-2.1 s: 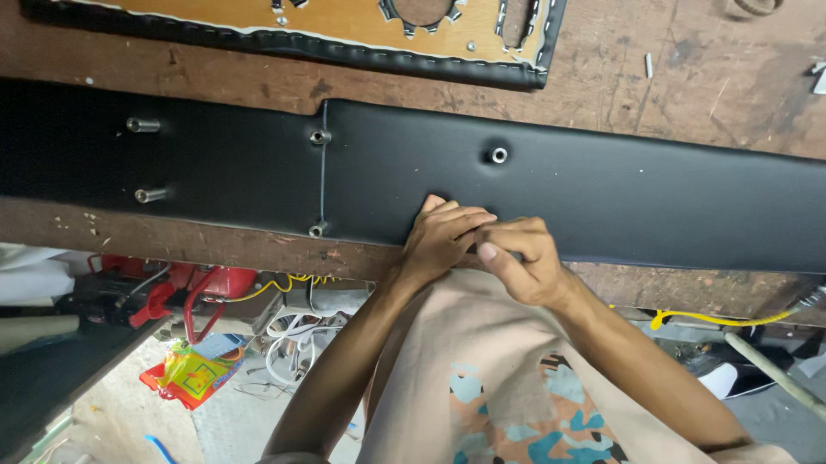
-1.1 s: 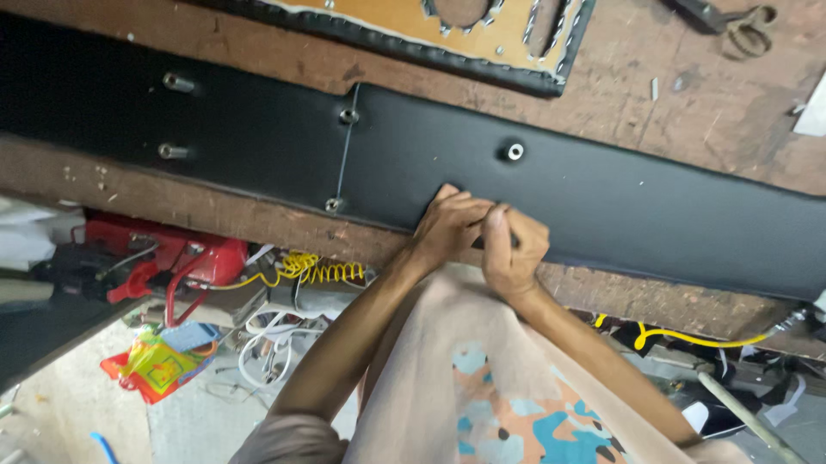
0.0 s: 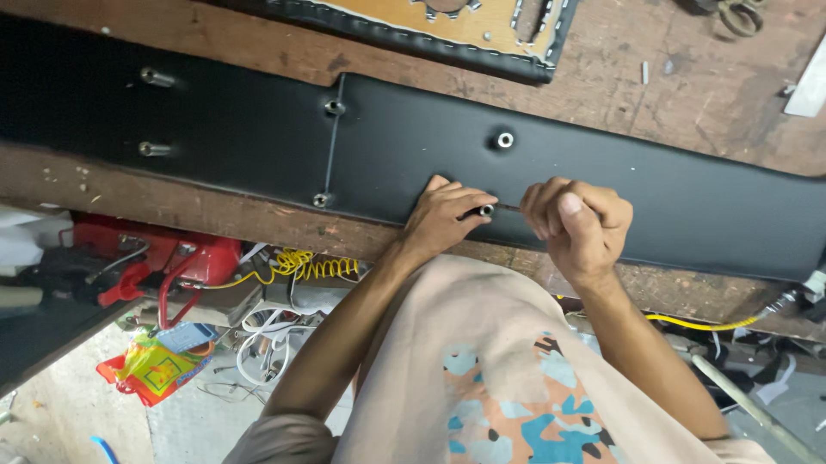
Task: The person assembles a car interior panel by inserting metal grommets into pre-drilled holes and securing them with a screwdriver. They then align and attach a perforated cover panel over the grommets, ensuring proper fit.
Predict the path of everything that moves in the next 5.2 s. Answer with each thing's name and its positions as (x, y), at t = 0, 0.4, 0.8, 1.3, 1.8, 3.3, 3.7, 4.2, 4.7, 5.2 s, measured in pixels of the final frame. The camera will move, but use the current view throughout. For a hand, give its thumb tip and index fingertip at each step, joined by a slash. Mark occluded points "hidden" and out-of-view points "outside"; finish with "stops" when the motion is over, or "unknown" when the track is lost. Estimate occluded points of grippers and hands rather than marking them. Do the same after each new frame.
black-handled screwdriver: (539, 213) (551, 197) (562, 192) (524, 215) (501, 244) (562, 206) (532, 220) (528, 215) (528, 210) (520, 215)
tubular metal grommet: (487, 210) (492, 204) (493, 205) hidden hidden (508, 203) (509, 203) (510, 203) (510, 204) (500, 209)
left hand: (488, 221)/(493, 201) (495, 215)/(500, 195) (493, 214)/(501, 194) (493, 209)/(499, 197) (491, 208)/(503, 194) (502, 211)/(515, 192) (506, 211)/(514, 197) (507, 213)/(517, 194) (508, 212)/(519, 196) (503, 212)/(516, 200)
right hand: (571, 197)/(562, 232) (566, 185)/(555, 218) (580, 181)/(569, 218) (506, 205)/(514, 227) (479, 231)/(491, 243) (551, 203)/(543, 213) (517, 217)/(516, 222) (519, 228)/(543, 218) (523, 218)/(544, 234) (530, 228)/(537, 233)

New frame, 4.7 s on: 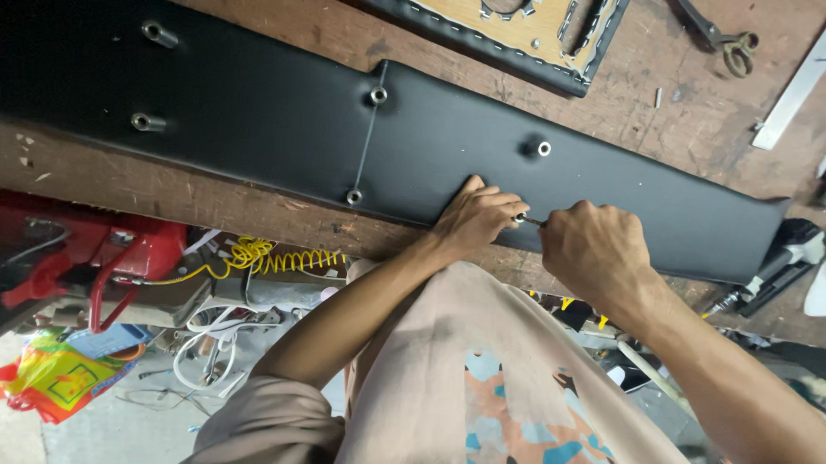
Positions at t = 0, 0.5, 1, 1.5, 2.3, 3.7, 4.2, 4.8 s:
black-handled screwdriver: (552, 227) (543, 231) (531, 241) (522, 231) (524, 234) (504, 234) (501, 235) (505, 242)
tubular metal grommet: (519, 217) (512, 219) hidden hidden hidden (489, 194) stops
left hand: (515, 223)/(526, 209) (513, 224)/(525, 213) (493, 220)/(511, 215) (503, 236)/(503, 202) (492, 223)/(504, 206) (529, 298)/(547, 271) (528, 303)/(544, 279) (525, 306)/(539, 290)
right hand: (548, 234)/(567, 249) (556, 244)/(560, 248) (528, 234)/(541, 257) (521, 222)/(522, 235) (520, 232)/(517, 246) (529, 200)/(534, 198) (536, 216)/(538, 208) (538, 231)/(535, 222)

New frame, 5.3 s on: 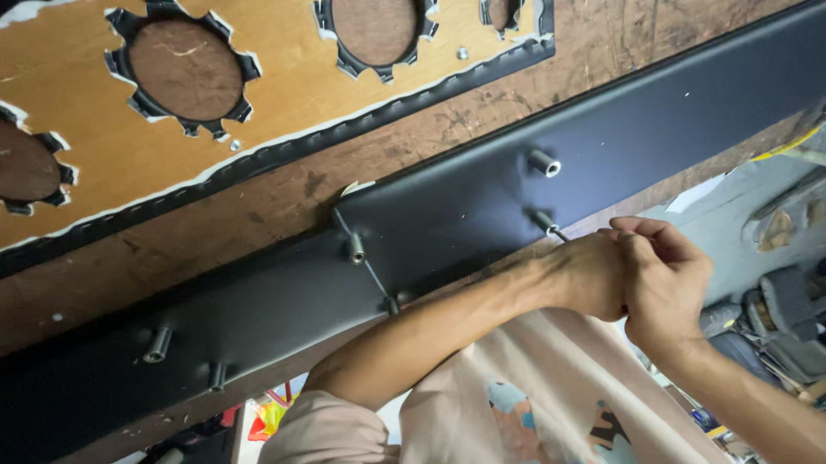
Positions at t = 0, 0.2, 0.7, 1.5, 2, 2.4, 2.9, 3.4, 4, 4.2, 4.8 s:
black-handled screwdriver: (589, 255) (582, 257) (587, 187) (593, 150) (597, 150) (604, 150) (607, 147) (606, 149) (595, 179) (568, 187) (527, 216)
tubular metal grommet: (546, 223) (546, 223) (538, 218) (526, 209) (528, 206) (539, 214) (543, 211) (533, 215) (517, 224) (512, 225) (510, 222)
left hand: (616, 295)/(618, 294) (613, 292)/(611, 292) (662, 214)/(610, 218) (527, 208)/(514, 193) (525, 209)/(518, 194) (531, 214)/(527, 192) (539, 211)/(523, 196) (532, 211)/(522, 195) (511, 225)/(506, 206) (514, 225)/(505, 207) (520, 218)/(504, 207)
right hand: (627, 231)/(616, 226) (620, 232)/(613, 221) (630, 203)/(602, 172) (597, 186)/(609, 179) (604, 189)/(614, 176) (611, 187)/(619, 175) (616, 185)/(626, 178) (615, 187)/(624, 181) (596, 207)/(582, 163) (585, 169)/(549, 170) (528, 207)/(521, 215)

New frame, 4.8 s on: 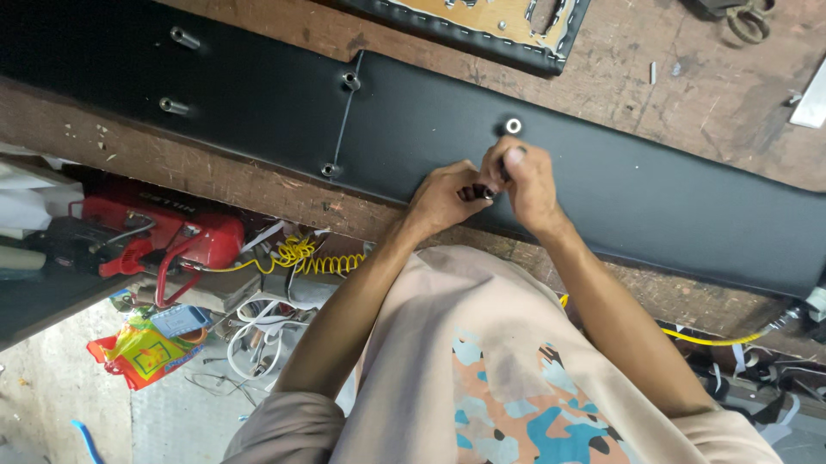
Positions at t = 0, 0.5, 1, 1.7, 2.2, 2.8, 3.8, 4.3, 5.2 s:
black-handled screwdriver: (506, 169) (510, 176) (505, 172) (509, 170) (509, 172) (505, 168) (548, 207) (541, 206) (588, 213)
tubular metal grommet: (483, 192) (480, 192) (475, 194) (483, 193) (487, 191) (486, 192) (482, 193) (480, 197) (510, 199)
left hand: (489, 202)/(485, 184) (488, 205)/(487, 187) (488, 205)/(485, 188) (489, 205)/(485, 188) (491, 205)/(486, 190) (486, 205)/(480, 190) (474, 192)/(482, 186) stops
right hand: (516, 151)/(500, 174) (511, 169)/(496, 187) (506, 164)/(490, 185) (501, 165)/(489, 179) (497, 165)/(491, 179) (494, 162)/(486, 175) (498, 220)/(517, 188) (495, 223)/(515, 192) (574, 210)/(579, 192)

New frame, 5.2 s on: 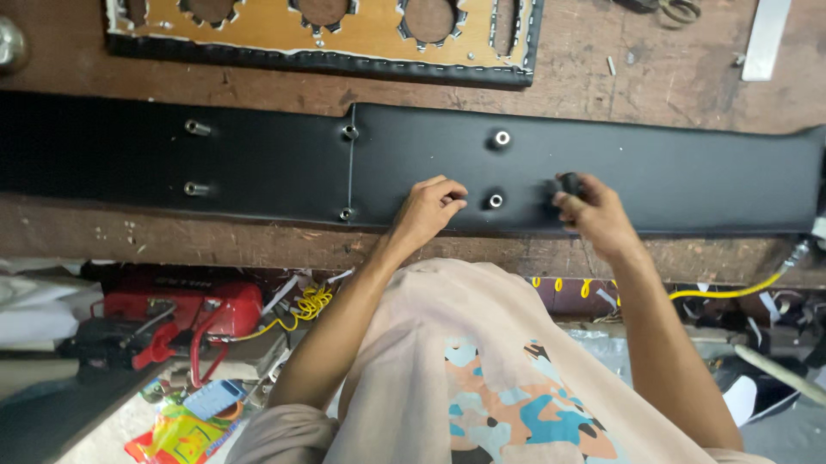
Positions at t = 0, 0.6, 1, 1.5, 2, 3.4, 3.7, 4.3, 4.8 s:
black-handled screwdriver: (569, 193) (538, 159) (516, 177) (518, 187) (516, 185) (523, 200) (518, 209) (513, 219) (511, 220)
left hand: (464, 204)/(464, 193) (495, 210)/(498, 191) (496, 211)/(496, 192) (495, 212)/(495, 195) (497, 213)/(497, 196) (489, 215)/(499, 204) (483, 215)/(487, 214) (481, 217)/(489, 207) (487, 210)/(497, 200)
right hand: (555, 194)/(555, 178) (567, 126)/(541, 150) (519, 159)/(509, 182) (522, 169)/(511, 191) (519, 168)/(514, 188) (512, 196)/(516, 194) (508, 204)/(514, 209) (506, 225)/(512, 233) (499, 219)/(515, 227)

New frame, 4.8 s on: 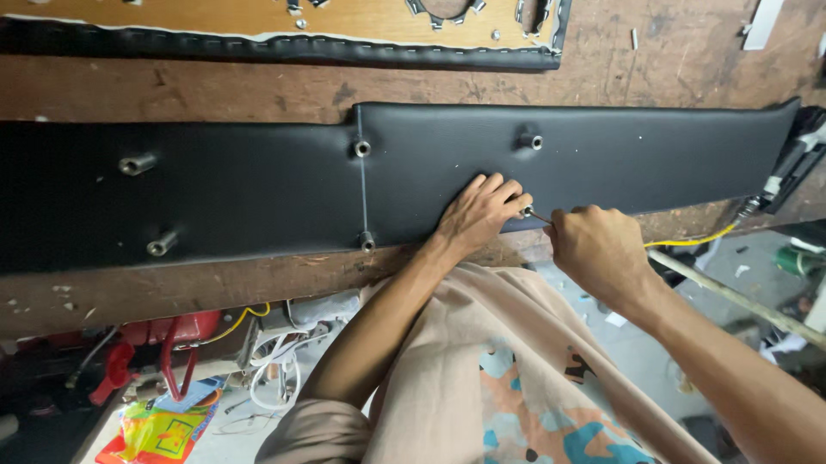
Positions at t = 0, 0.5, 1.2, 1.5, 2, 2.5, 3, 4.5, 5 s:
black-handled screwdriver: (559, 227) (553, 226) (556, 235) (559, 241) (554, 238) (549, 231) (546, 238) (544, 214) (572, 270)
tubular metal grommet: (525, 210) (521, 210) (518, 214) (520, 215) (515, 212) (517, 212) (514, 213) (510, 205) (513, 185)
left hand: (518, 211)/(528, 200) (506, 210)/(521, 200) (504, 213)/(516, 202) (503, 213)/(516, 201) (501, 214)/(514, 200) (502, 212)/(515, 198) (501, 213)/(512, 200) (501, 204)/(505, 194) (516, 195)/(516, 174)
right hand: (548, 228)/(563, 233) (548, 224)/(555, 229) (550, 231)/(550, 231) (551, 237)/(553, 234) (545, 228)/(542, 244) (539, 233)/(556, 240) (537, 230)/(540, 250) (528, 206)/(547, 213) (553, 295)/(556, 276)

